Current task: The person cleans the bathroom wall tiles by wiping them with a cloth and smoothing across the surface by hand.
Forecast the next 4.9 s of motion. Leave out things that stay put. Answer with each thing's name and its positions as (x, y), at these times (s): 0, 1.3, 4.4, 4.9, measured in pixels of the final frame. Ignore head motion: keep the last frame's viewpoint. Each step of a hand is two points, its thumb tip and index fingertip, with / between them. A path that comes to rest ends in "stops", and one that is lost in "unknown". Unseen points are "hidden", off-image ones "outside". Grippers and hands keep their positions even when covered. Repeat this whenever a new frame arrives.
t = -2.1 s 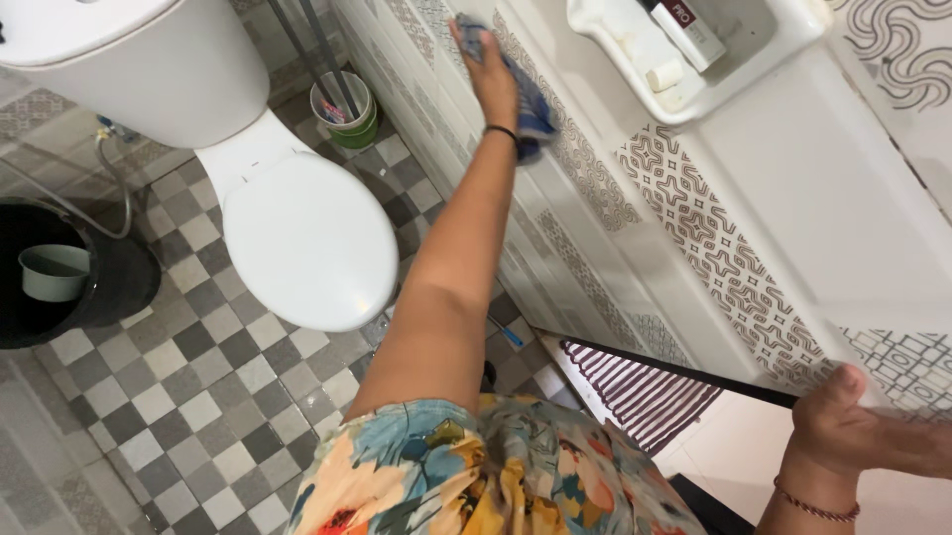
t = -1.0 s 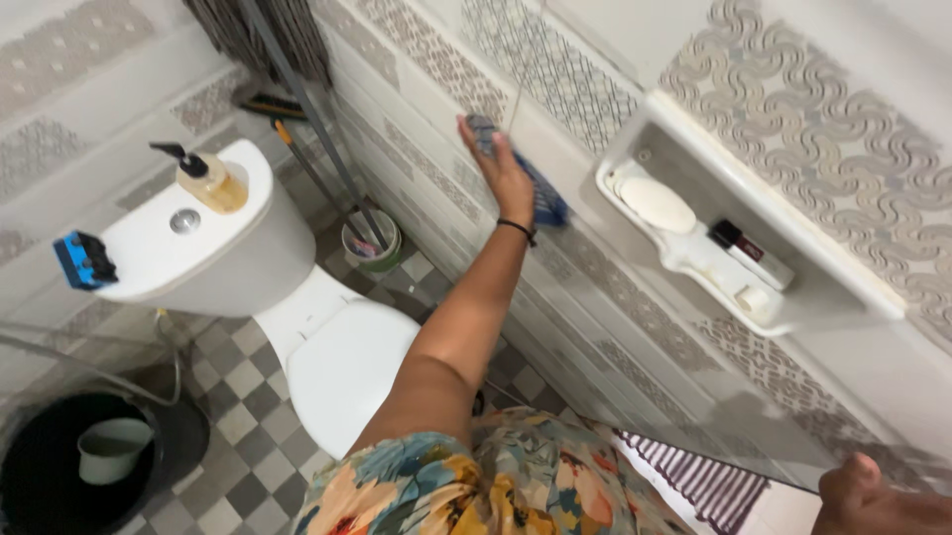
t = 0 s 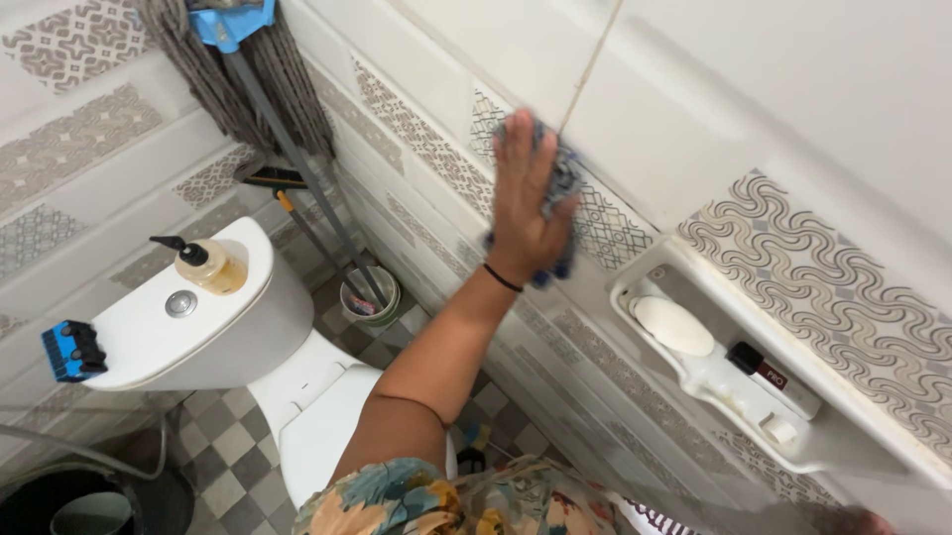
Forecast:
blue and gray checked cloth: (541, 201) (516, 62) outside outside
left hand: (562, 179)/(532, 124) outside outside outside
right hand: (838, 465)/(899, 488) (835, 462)/(900, 487) outside outside

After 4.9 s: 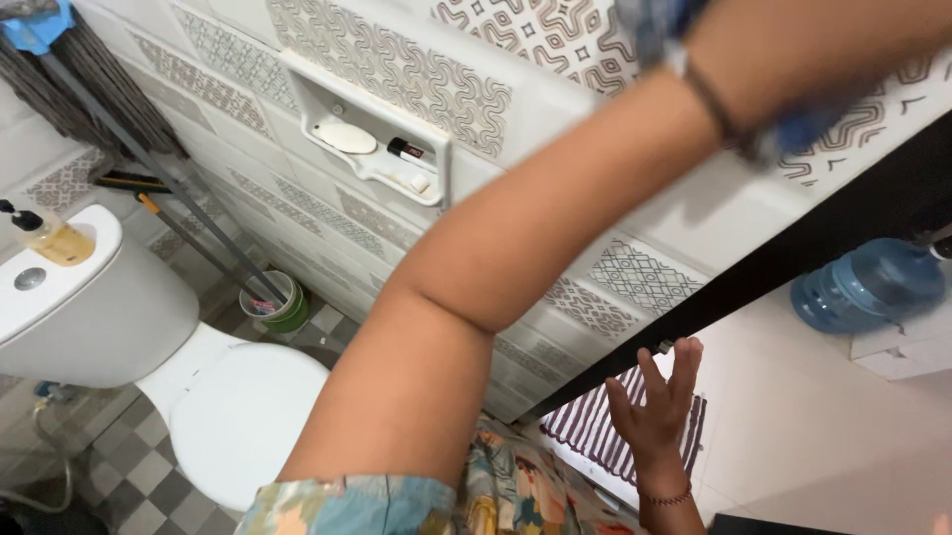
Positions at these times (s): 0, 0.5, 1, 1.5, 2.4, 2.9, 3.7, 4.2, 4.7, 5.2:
blue and gray checked cloth: (759, 52) (609, 206) (500, 319) (530, 189) (294, 3) (522, 5) (736, 123) (789, 145) outside outside
right hand: (606, 377)/(639, 351) (545, 373)/(572, 348) (517, 324)/(563, 284) (511, 187)/(511, 142) (262, 8)/outside (445, 30)/outside (741, 51)/(811, 15) (770, 119)/(826, 69) (403, 2)/outside outside

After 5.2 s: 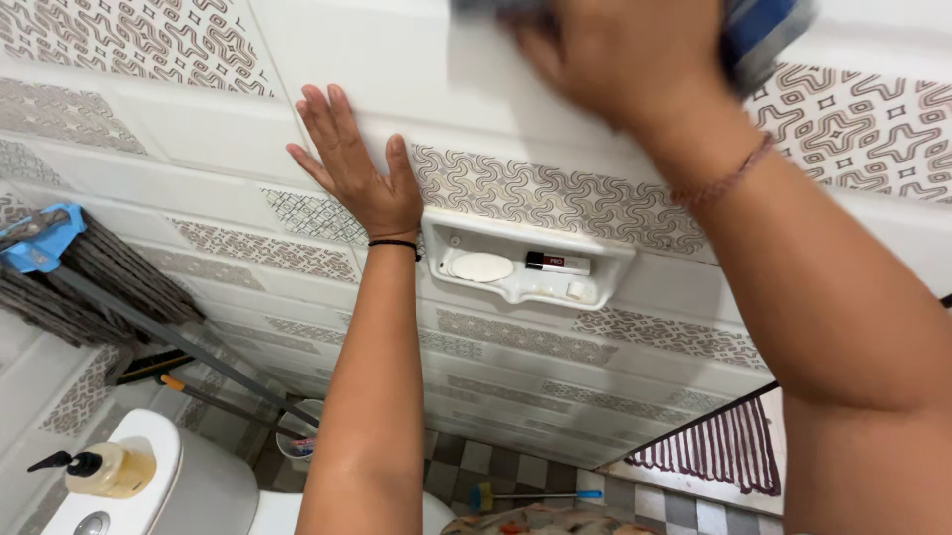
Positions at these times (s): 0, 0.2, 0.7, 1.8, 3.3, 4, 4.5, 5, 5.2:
blue and gray checked cloth: (654, 18) (619, 87) outside outside (763, 143) outside outside (797, 315) (939, 250)
left hand: (397, 133)/(335, 91) (392, 132)/(331, 89) (387, 132)/(322, 86) (373, 132)/(304, 85) (371, 133)/(307, 89) (373, 139)/(310, 95) (369, 136)/(304, 91) (351, 142)/(320, 113) (322, 149)/(331, 146)
right hand: (525, 45)/(534, 26) (549, 133)/(530, 65) outside (805, 177)/(872, 110) (642, 163)/(633, 97) (895, 160)/outside outside (744, 312)/(783, 277) (847, 244)/(926, 200)

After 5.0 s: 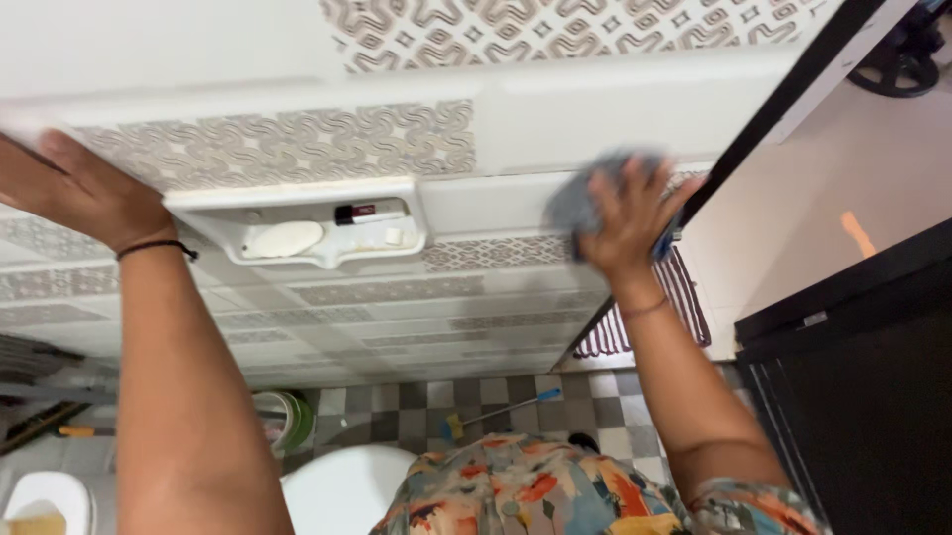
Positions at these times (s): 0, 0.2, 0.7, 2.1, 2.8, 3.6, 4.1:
blue and gray checked cloth: (617, 205) (695, 107) (583, 305) (469, 194) (468, 128) (474, 105) (374, 136)
left hand: (51, 141)/outside (30, 157)/(60, 149) (533, 350)/(461, 328) (492, 179)/(438, 165) (493, 97)/(440, 71) (493, 76)/(444, 45) (311, 67)/(272, 52)
right hand: (575, 215)/(594, 170) (622, 122)/(667, 57) (584, 306)/(569, 284) (649, 230)/(669, 156) (659, 224)/(686, 148) (664, 215)/(701, 144) (653, 215)/(690, 148)

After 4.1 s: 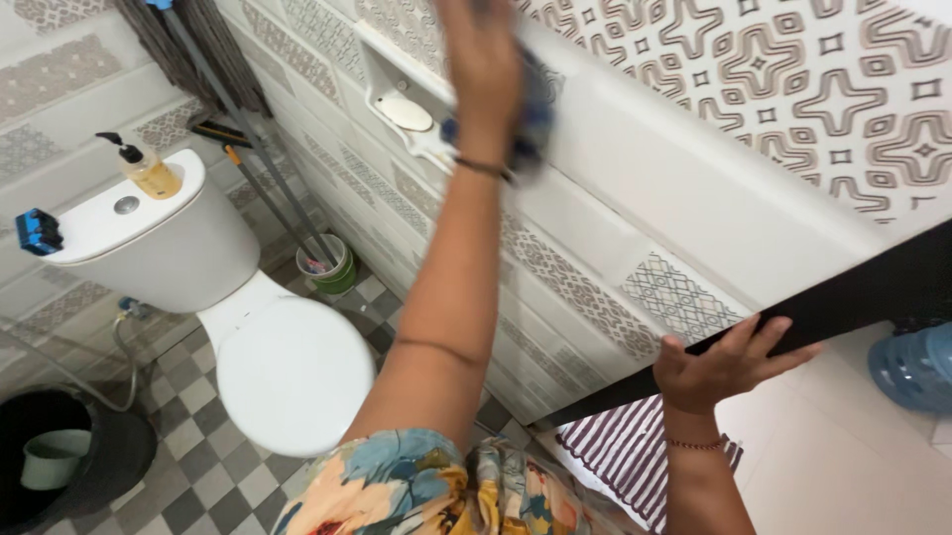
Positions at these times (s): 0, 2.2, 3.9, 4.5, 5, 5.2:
blue and gray checked cloth: (506, 92) outside (527, 65) (502, 285) (551, 217) (559, 258)
left hand: (497, 11)/outside outside (534, 49)/outside (475, 267)/(514, 206) unknown
right hand: (671, 338)/(755, 312) (635, 365)/(679, 349) (556, 457)/(591, 448) (537, 287)/(576, 276) (548, 201)/(529, 155) (546, 242)/(544, 211)

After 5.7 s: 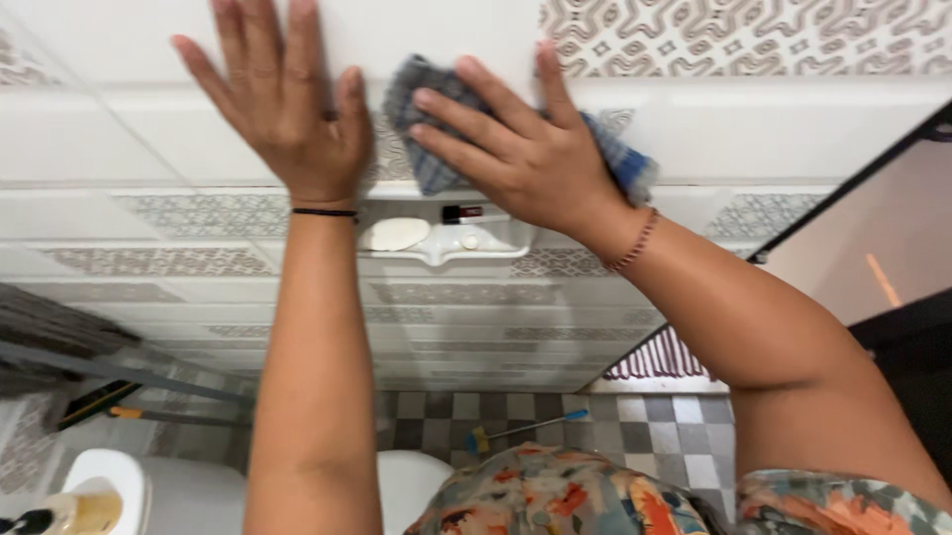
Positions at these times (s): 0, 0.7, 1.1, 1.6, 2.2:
blue and gray checked cloth: (506, 134) (629, 149) (564, 50) (914, 27) (825, 56)
right hand: (472, 153)/(437, 121) (576, 165)/(575, 118) (498, 57)/outside (860, 7)/outside (736, 73)/outside

